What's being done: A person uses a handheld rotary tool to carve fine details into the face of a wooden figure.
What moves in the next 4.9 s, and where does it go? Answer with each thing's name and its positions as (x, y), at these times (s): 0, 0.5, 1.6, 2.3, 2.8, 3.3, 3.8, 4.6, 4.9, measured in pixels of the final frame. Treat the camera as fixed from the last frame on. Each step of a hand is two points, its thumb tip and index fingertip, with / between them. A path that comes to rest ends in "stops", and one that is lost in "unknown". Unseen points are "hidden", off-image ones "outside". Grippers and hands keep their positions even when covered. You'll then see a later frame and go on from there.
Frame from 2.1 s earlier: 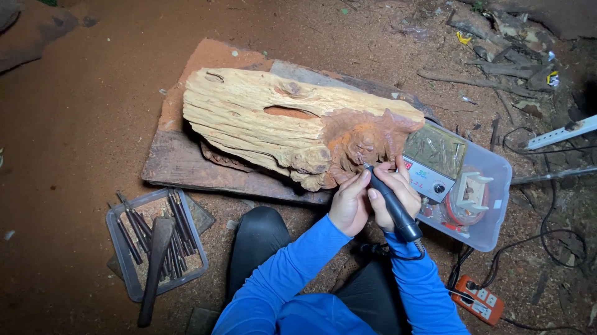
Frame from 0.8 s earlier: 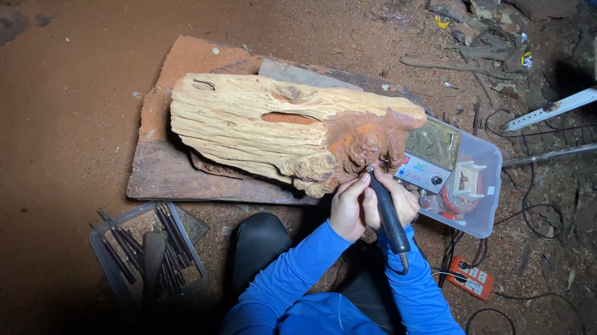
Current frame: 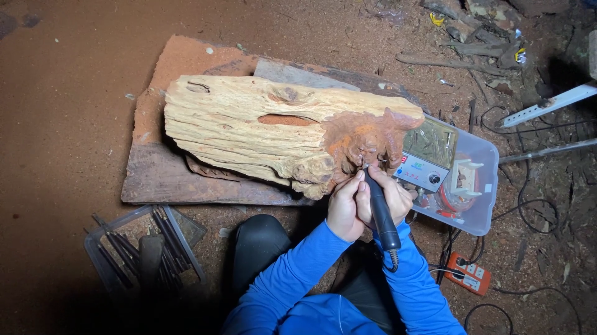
black handheld rotary carving tool: (381, 210) (381, 210) (380, 209) (381, 209) (383, 211) (399, 209) (401, 206) (406, 203) (405, 203)
left hand: (367, 163)/(372, 174) (367, 163)/(371, 174) (367, 161)/(373, 172) (366, 164)/(371, 174) (367, 168)/(374, 175) (375, 171)/(383, 173) (376, 169)/(384, 169) stops
right hand: (363, 181)/(368, 170) (364, 181)/(368, 169) (363, 179)/(367, 169) (363, 182)/(368, 170) (365, 184)/(371, 171) (376, 185)/(379, 173) (378, 183)/(381, 172) (379, 182)/(384, 169) (380, 179)/(384, 168)

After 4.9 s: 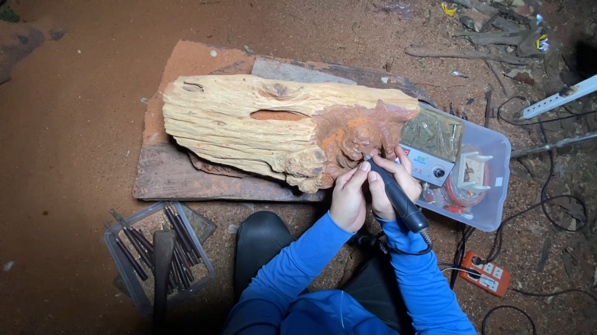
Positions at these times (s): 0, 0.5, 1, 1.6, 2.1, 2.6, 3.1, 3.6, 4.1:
black handheld rotary carving tool: (397, 195) (395, 196) (384, 201) (379, 200) (373, 201) stops
left hand: (369, 161)/(378, 160) (368, 160)/(377, 161) (363, 162)/(370, 167) (360, 163)/(370, 165) (358, 159)/(364, 166) (357, 152)/(358, 166) (358, 162)/(362, 173) (357, 159)/(361, 170) (354, 158)/(358, 169)
right hand: (372, 172)/(376, 161) (370, 172)/(375, 161) (362, 176)/(367, 164) (360, 173)/(365, 163) (355, 173)/(363, 162) stops

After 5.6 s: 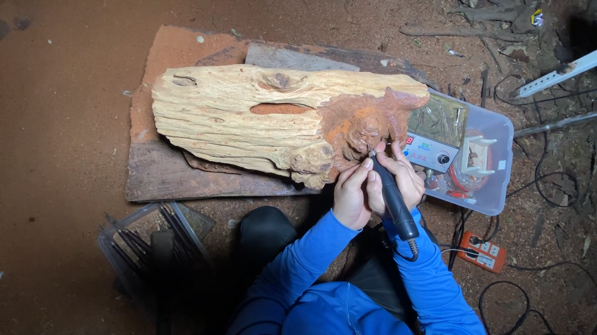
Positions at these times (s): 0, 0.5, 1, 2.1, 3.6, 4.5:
black handheld rotary carving tool: (394, 198) (390, 196) (388, 195) (416, 191) (420, 191) (386, 195)
left hand: (375, 154)/(380, 161) (369, 154)/(374, 159) (367, 152)/(375, 157) (387, 156)/(397, 153) (395, 158)/(402, 157) (374, 161)/(381, 164)
right hand: (373, 171)/(378, 157) (368, 168)/(372, 155) (366, 167)/(372, 154) (387, 171)/(390, 155) (395, 175)/(394, 153) (374, 188)/(377, 168)

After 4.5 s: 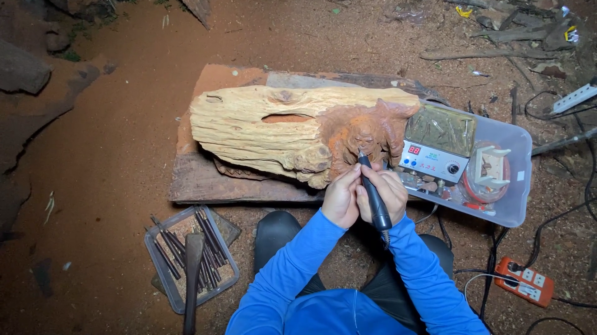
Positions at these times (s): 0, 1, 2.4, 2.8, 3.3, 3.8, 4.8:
black handheld rotary carving tool: (374, 193) (386, 194) (372, 193) (368, 192) (371, 195) (377, 193) (378, 192)
left hand: (364, 163)/(371, 166) (378, 162)/(386, 161) (363, 162)/(370, 163) (359, 158)/(375, 159) (360, 161)/(375, 163) (366, 165)/(373, 162) (366, 161)/(376, 157)
right hand: (362, 185)/(363, 166) (372, 187)/(376, 169) (359, 187)/(364, 167) (353, 183)/(361, 165) (356, 188)/(362, 169) (362, 190)/(367, 169) (363, 181)/(365, 162)

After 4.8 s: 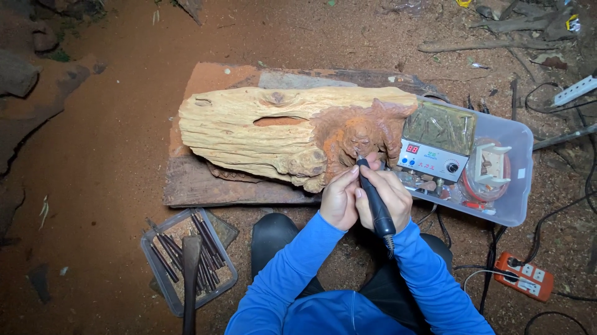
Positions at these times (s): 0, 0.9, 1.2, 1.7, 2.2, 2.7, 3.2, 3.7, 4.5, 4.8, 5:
black handheld rotary carving tool: (375, 197) (367, 196) (369, 197) (366, 196) (366, 196) (367, 197) (372, 197) (389, 199) (384, 196) stops
right hand: (359, 187)/(361, 168) (353, 185)/(356, 166) (355, 185)/(357, 166) (353, 185)/(354, 167) (353, 183)/(355, 167) (354, 185)/(354, 168) (359, 184)/(359, 167) (376, 186)/(373, 169) (368, 183)/(368, 167) stops

